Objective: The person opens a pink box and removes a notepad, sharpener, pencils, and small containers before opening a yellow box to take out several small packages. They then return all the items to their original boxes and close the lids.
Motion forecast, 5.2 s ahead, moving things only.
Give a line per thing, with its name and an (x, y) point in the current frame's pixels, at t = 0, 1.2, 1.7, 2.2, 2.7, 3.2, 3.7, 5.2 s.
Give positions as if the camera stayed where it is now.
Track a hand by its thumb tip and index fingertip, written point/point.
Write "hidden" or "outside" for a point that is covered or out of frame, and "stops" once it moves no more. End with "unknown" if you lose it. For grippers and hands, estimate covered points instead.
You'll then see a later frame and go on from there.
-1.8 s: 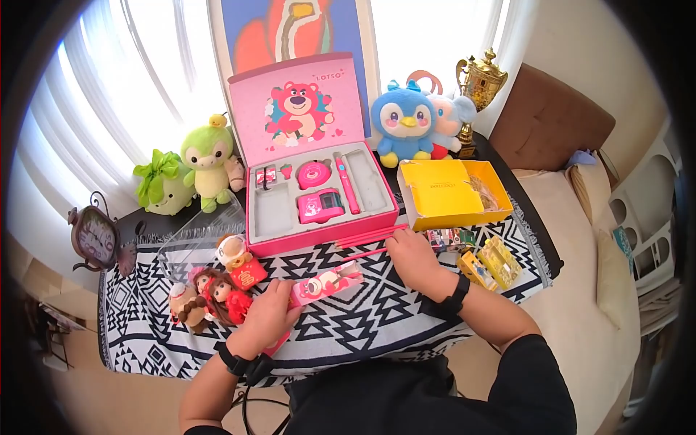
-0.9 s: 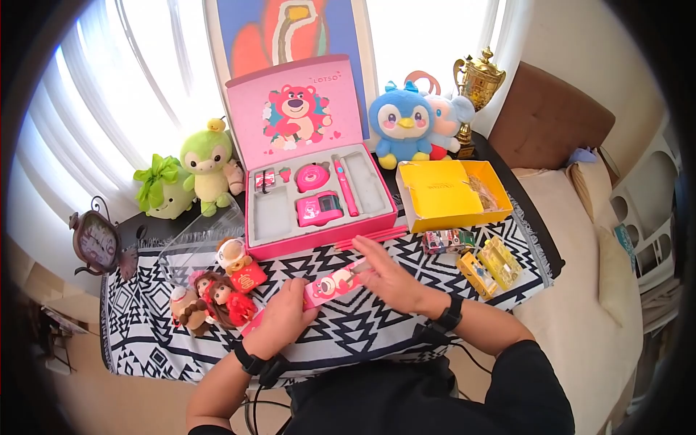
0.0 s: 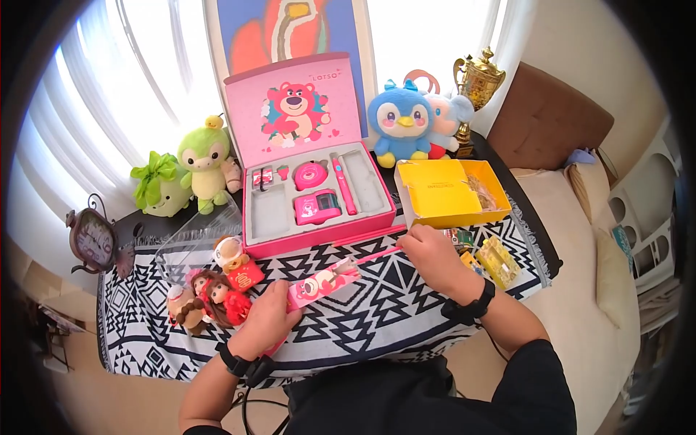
pink Lotso pencil carton: (319, 285) hidden (338, 295) (324, 286) (330, 288) (343, 299) (364, 180) (362, 178)
pink pencil: (369, 233) (369, 233) (369, 233) (361, 235) (376, 260) hidden hidden hidden
pink Lotso notepad: (274, 347) (274, 347) (274, 347) (274, 347) (274, 347) (274, 347) (274, 347) (277, 313)
right hand: (408, 250)/(401, 243) (402, 247)/(396, 242) (356, 285)/(349, 260) (390, 241)/(386, 236) (408, 254)/(402, 248) (379, 307)/(354, 290) (375, 203)/(370, 192) (308, 350)/(288, 317)

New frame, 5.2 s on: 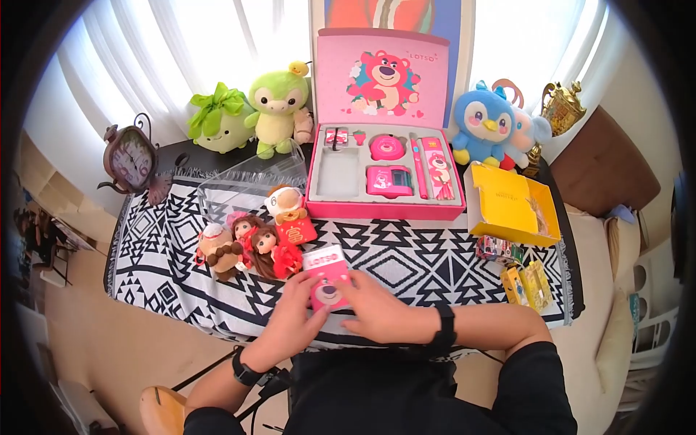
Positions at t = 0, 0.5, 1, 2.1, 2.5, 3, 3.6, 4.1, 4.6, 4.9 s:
pink Lotso notepad: (327, 278) (353, 256) (331, 172) (308, 163) stops
white plush horse with red pouch: (289, 214) (289, 214) (289, 214) (287, 216) (288, 224) (272, 176) (267, 154) (285, 164) (284, 153) (282, 153)
doll in red dress: (274, 252) (274, 252) (274, 252) (274, 252) (274, 252) (274, 256) (215, 162) (238, 162) (254, 164) (250, 162)
tan plush horse with red hat: (219, 250) (219, 250) (219, 250) (221, 257) (224, 256) (202, 240) stops
left hand: (324, 308)/(315, 276) (348, 256)/(344, 233) (328, 229)/(318, 199) (233, 214)/(232, 207) (243, 229)/(236, 223) (275, 251)/(263, 244) (216, 166)/(217, 143) (242, 169)/(244, 150) (258, 170)/(257, 153) (259, 171)/(258, 150)
right hand: (343, 324)/(334, 285) (376, 295)/(370, 256) (349, 196)/(338, 181) (284, 210)/(282, 192) (282, 229)/(279, 201) (271, 176)/(261, 147) (269, 161)/(259, 132) (282, 167)/(281, 147) (284, 160)/(275, 135) (283, 162)/(276, 129)

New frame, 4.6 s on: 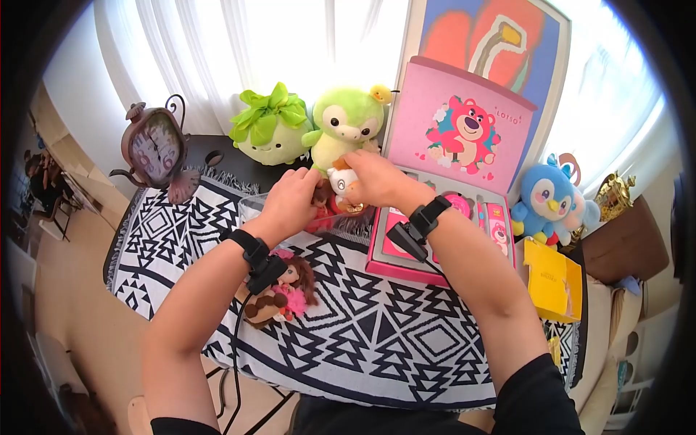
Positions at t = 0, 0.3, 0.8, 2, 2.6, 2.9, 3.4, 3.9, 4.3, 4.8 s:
doll in pink dress: (291, 283) (291, 283) (288, 282) (281, 195) (284, 210) (271, 214) (279, 219) (285, 212) stops
tan plush horse with red hat: (260, 304) (260, 304) (250, 299) (231, 193) (251, 198) stops
left hand: (314, 204)/(317, 184) (316, 206)/(319, 181) (246, 270)/(234, 272) (252, 211)/(217, 157) (266, 221)/(246, 179) (256, 224)/(238, 182) (259, 225)/(242, 182) (248, 222)/(219, 189) (438, 335)/(455, 318) (534, 337)/(542, 326)
right hand: (347, 201)/(340, 166) (345, 201)/(342, 160) (281, 278)/(291, 257) (278, 196)/(276, 173) (282, 210)/(279, 194) (269, 213)/(272, 198) (279, 210)/(275, 192) (428, 359)/(427, 352) (538, 377)/(549, 364) (554, 371)/(574, 349)

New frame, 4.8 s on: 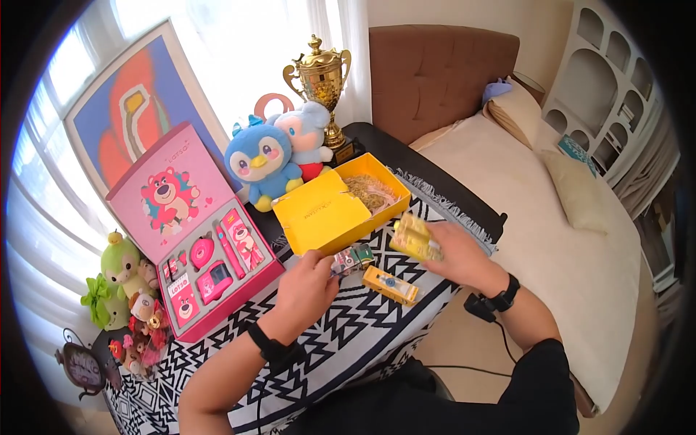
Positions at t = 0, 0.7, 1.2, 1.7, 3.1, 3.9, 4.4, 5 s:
pale yellow package: (418, 239) (371, 204) (371, 210) stops
orange-yellow package: (390, 285) (390, 285) (389, 285) (389, 205) (359, 195) stops
pink and green package: (350, 260) (350, 260) (347, 261) (350, 262) (354, 263) (355, 170) (355, 182) (356, 186)
yellow sliding box: (340, 204) (336, 209) (335, 210) (335, 210) (335, 210) (332, 214) (333, 217) (331, 220)
left hand: (333, 279)/(331, 263) (291, 258)/(294, 250) (330, 281)/(323, 261) (338, 280)/(333, 254) (340, 284)/(335, 259) (292, 239)/(277, 221) (286, 239)/(278, 224) (283, 240)/(279, 221)
right hand: (426, 266)/(428, 226) (389, 214)/(377, 200) (386, 280)/(390, 255) (413, 219)/(407, 202) (369, 249)/(359, 227) (370, 180)/(366, 164) (364, 188)/(357, 175) (367, 182)/(361, 168)

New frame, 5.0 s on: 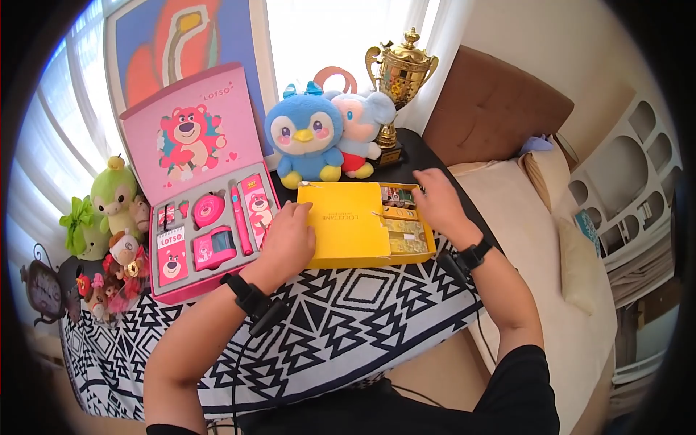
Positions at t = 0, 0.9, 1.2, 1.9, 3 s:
yellow sliding box: (363, 224) (342, 220) (334, 218) (299, 234) (299, 234)
left hand: (307, 228)/(307, 206) (321, 224)/(304, 197) (327, 234)/(312, 202) (139, 275)/(138, 267) (153, 298)/(134, 269)
right hand: (411, 197)/(409, 181) (370, 217)/(375, 195) (367, 212)/(373, 191) (266, 203)/(253, 173) (261, 262)/(246, 242)

